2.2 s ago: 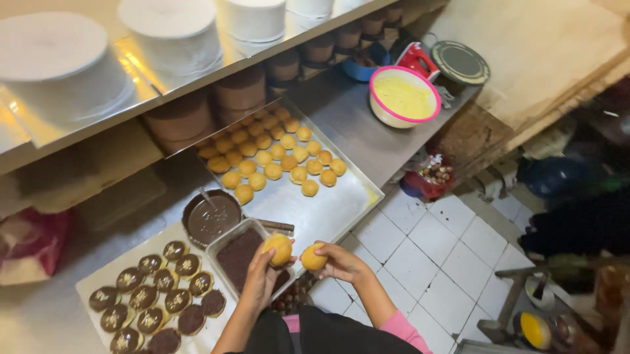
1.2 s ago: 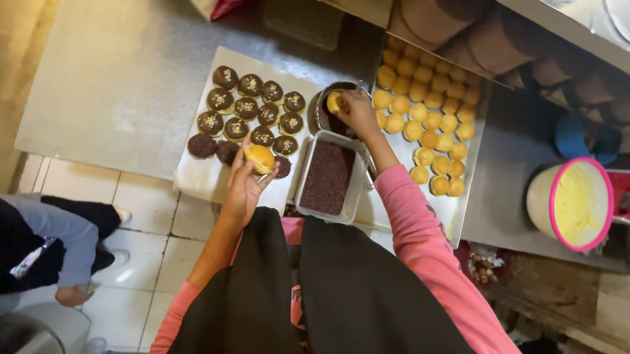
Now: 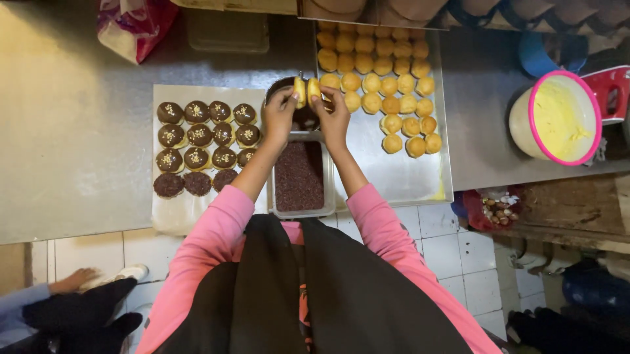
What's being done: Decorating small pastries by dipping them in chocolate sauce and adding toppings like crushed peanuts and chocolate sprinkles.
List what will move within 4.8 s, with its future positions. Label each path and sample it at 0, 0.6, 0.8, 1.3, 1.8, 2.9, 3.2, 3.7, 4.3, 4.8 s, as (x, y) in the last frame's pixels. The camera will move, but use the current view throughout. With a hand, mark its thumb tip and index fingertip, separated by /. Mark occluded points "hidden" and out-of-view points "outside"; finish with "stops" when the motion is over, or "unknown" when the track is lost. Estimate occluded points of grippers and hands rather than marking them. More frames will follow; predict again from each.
small round pastry: (300, 93) (295, 91) (290, 89) (283, 104) (297, 169) (215, 201) (167, 221) (166, 198) (165, 204) (165, 204)
small round pastry: (313, 92) (315, 93) (318, 90) (324, 84) (342, 121) (286, 171) (285, 170) (272, 173) (185, 191) (186, 192)
left hand: (296, 94)/(296, 89) (285, 93)/(290, 88) (278, 91)/(285, 87) (270, 110)/(276, 106) (308, 176)/(307, 175) (205, 211)/(205, 204) (160, 232)/(159, 228) (156, 215)/(158, 209) (148, 212)/(153, 209) (147, 212)/(152, 205)
right hand: (315, 97)/(321, 87) (328, 95)/(325, 90) (329, 96)/(325, 91) (332, 97)/(329, 89) (354, 131)/(351, 122) (289, 183)/(285, 180) (295, 177)/(293, 174) (292, 182)/(292, 175) (206, 198)/(210, 193) (209, 200)/(210, 193)

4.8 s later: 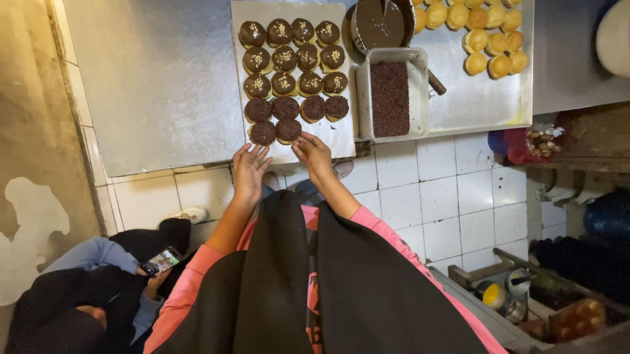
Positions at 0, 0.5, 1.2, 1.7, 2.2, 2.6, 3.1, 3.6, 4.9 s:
small round pastry: (288, 131) (297, 143) stops
small round pastry: (475, 64) (475, 64) (475, 64) (475, 64) (475, 64) (475, 64) (491, 80) (434, 142) (345, 132)
small round pastry: (499, 67) (499, 67) (499, 67) (499, 67) (499, 67) (499, 67) (510, 83) (462, 121) (373, 36)
white paper-lined tray of decorated pastries: (293, 82) (293, 82) (299, 95) (297, 89) (300, 86) (282, 95) stops
left hand: (249, 151)/(249, 145) (219, 92)/(213, 83) (242, 31)/(236, 27) (242, 26)/(235, 23) (229, 27)/(223, 5) (203, 126)/(189, 117) (336, 159)/(329, 152) (458, 146)/(438, 123) (342, 143)/(334, 121)
right hand: (303, 140)/(301, 133) (330, 162)/(329, 158) (342, 156)/(342, 155) (342, 157)/(346, 162) (361, 166)/(359, 167) (498, 105)/(504, 98) (490, 85)/(495, 76) (465, 159)/(465, 114) (375, 48)/(384, 34)

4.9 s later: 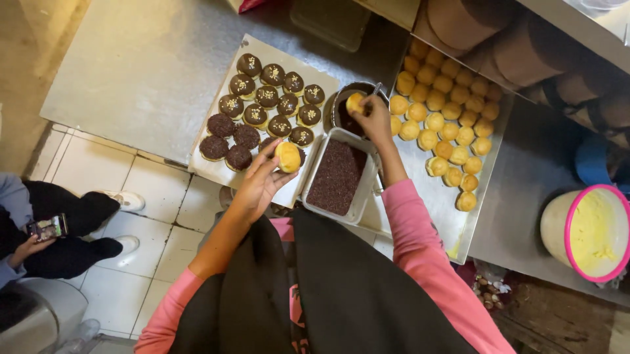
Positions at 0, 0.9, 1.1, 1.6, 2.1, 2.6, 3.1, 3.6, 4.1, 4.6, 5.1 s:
small round pastry: (287, 156) (371, 105) (378, 108) (378, 104) (358, 94) (337, 166) (347, 178) (271, 162) (259, 169) (276, 170) (276, 170)
small round pastry: (355, 104) (389, 112) (391, 112) (388, 111) (387, 107) (394, 124) (385, 144) (327, 162) (337, 161) (294, 177) (298, 178)
left hand: (274, 159)/(280, 140) (371, 107)/(365, 99) (378, 111)/(375, 104) (373, 103)/(375, 98) (350, 92)/(355, 94) (341, 175)/(343, 170) (349, 177)/(349, 173) (265, 175)/(264, 170) (250, 180)/(248, 178) (259, 179)/(260, 174) (250, 183)/(251, 180)
right hand: (352, 112)/(363, 105) (402, 115)/(397, 115) (401, 111)/(397, 112) (400, 116)/(396, 114) (394, 118)/(391, 112) (403, 135)/(399, 127) (405, 151)/(402, 149) (333, 170)/(332, 164) (354, 168)/(352, 166) (298, 188)/(301, 184) (298, 183)/(301, 187)

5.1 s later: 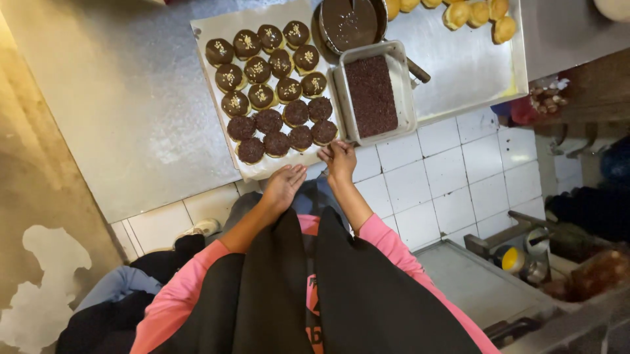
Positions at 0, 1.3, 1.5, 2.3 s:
white paper-lined tray of decorated pastries: (268, 91) (270, 96) (271, 96) (247, 134)
left hand: (293, 170)/(291, 167) (235, 160)/(236, 152) (238, 161)/(236, 146) (228, 193)/(223, 170)
right hand: (333, 141)/(338, 142) (350, 141)/(344, 137) (355, 140)/(341, 133) (327, 133)/(310, 134)

